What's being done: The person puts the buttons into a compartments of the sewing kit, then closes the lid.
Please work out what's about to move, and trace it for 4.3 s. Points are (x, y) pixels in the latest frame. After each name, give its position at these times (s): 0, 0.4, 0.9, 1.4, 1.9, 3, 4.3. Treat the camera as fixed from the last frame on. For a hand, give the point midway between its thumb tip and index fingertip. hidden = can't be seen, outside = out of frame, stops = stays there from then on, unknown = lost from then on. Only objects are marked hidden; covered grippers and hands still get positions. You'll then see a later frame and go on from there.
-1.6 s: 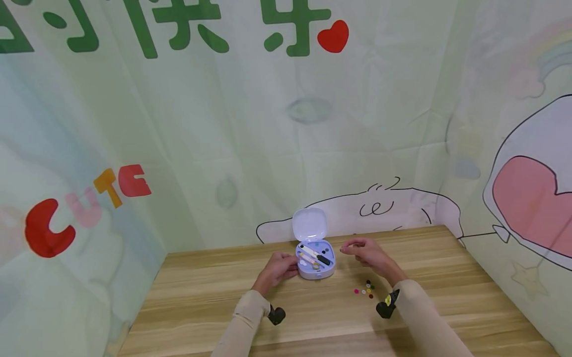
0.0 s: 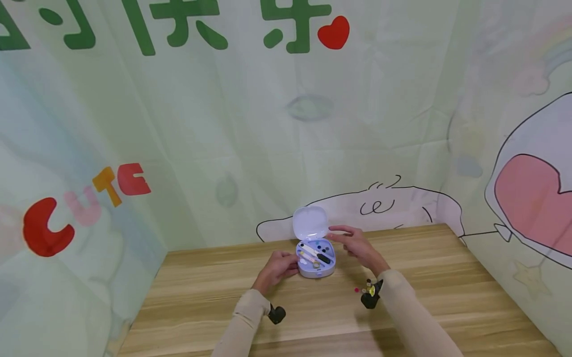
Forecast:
dark green button: (369, 284) (369, 284) (369, 284) (369, 284) (369, 284) (372, 284) (343, 253)
right hand: (318, 231) (332, 232) (345, 242) (356, 262) (359, 281) (361, 286) (332, 251)

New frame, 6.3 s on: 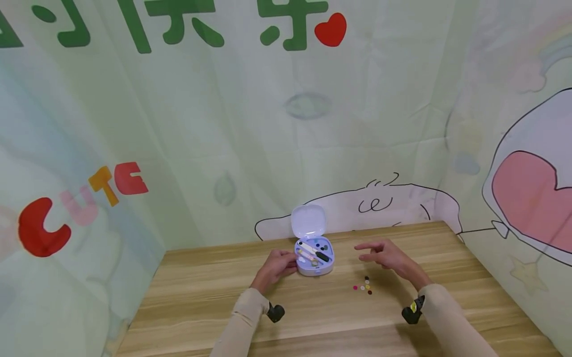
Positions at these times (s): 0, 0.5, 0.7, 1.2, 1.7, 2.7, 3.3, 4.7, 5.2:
black button: (366, 278) (366, 278) (366, 278) (367, 278) (369, 278) (372, 280) (369, 274) (329, 237) (323, 243)
right hand: (347, 251) (353, 270) (354, 274) (356, 276) (359, 278) (362, 281) (358, 270) (320, 237) (315, 233)

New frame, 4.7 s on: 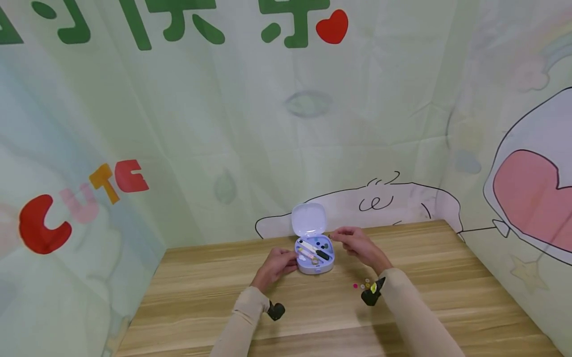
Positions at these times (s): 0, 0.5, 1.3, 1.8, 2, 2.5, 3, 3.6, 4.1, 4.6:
right hand: (320, 236) (316, 232) (328, 231) (345, 244) (348, 253) (356, 278) stops

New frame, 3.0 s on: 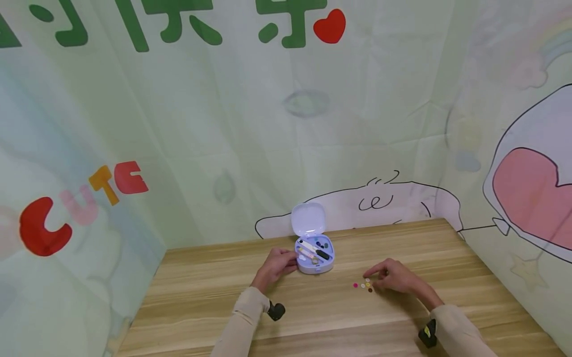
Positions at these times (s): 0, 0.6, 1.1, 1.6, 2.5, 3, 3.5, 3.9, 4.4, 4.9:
beige button: (367, 281) (368, 281) (368, 280) (368, 280) (354, 255) (340, 241) (327, 234) (325, 231) (323, 243) hidden
right hand: (356, 278) (356, 280) (358, 281) (357, 277) (341, 250) (329, 240) (317, 233) (313, 228) (315, 225) (324, 226)

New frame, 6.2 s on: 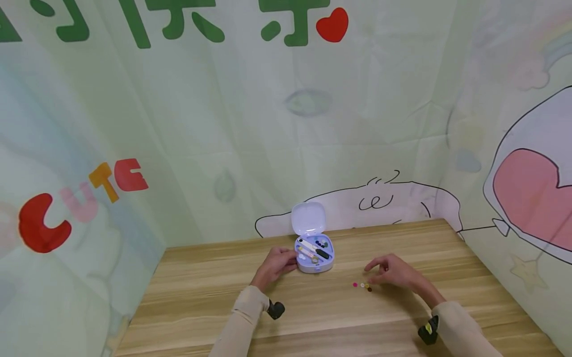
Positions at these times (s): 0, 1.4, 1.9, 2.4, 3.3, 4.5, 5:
brown button: (369, 289) (369, 289) (366, 283) (350, 261) (326, 235) (324, 244) (324, 244)
right hand: (354, 273) (356, 285) (354, 277) (339, 259) (316, 234) (331, 233) (342, 250)

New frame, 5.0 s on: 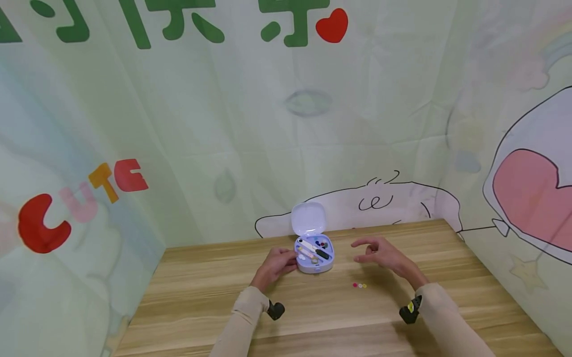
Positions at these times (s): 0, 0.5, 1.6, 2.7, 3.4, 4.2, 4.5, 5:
yellow button: (365, 286) (365, 286) (363, 286) (364, 287) (366, 287) (357, 267) (347, 258) (336, 246)
right hand: (342, 250) (348, 270) (352, 284) (353, 287) (356, 288) (345, 265) (335, 255) (325, 242)

